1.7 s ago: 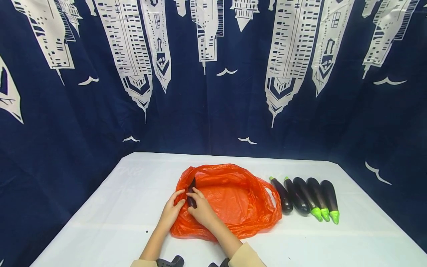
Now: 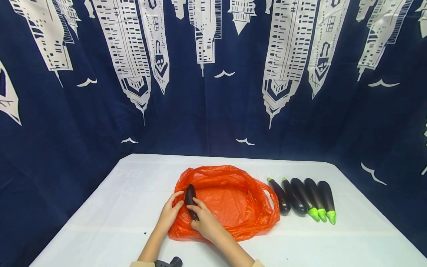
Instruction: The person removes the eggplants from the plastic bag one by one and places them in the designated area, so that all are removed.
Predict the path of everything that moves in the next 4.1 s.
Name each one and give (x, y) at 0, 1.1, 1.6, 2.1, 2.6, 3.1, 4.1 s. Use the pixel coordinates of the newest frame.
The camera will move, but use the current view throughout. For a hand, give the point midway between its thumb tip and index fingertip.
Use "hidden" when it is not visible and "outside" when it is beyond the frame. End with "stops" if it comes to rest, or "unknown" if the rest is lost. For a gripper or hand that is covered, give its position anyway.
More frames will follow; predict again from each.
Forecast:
dark purple eggplant: (191, 202) (199, 201) (206, 203) (215, 201) (231, 191) (254, 186) (326, 188)
right hand: (195, 214) (202, 215) (211, 217) (220, 216) (239, 205) (262, 196) (328, 192)

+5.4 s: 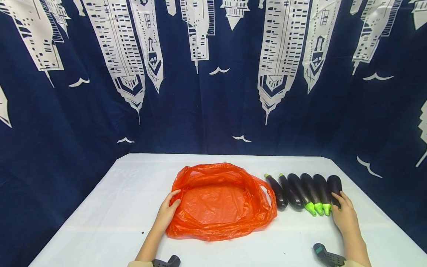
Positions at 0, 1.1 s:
dark purple eggplant: (336, 194) (348, 197)
right hand: (340, 198) (332, 183)

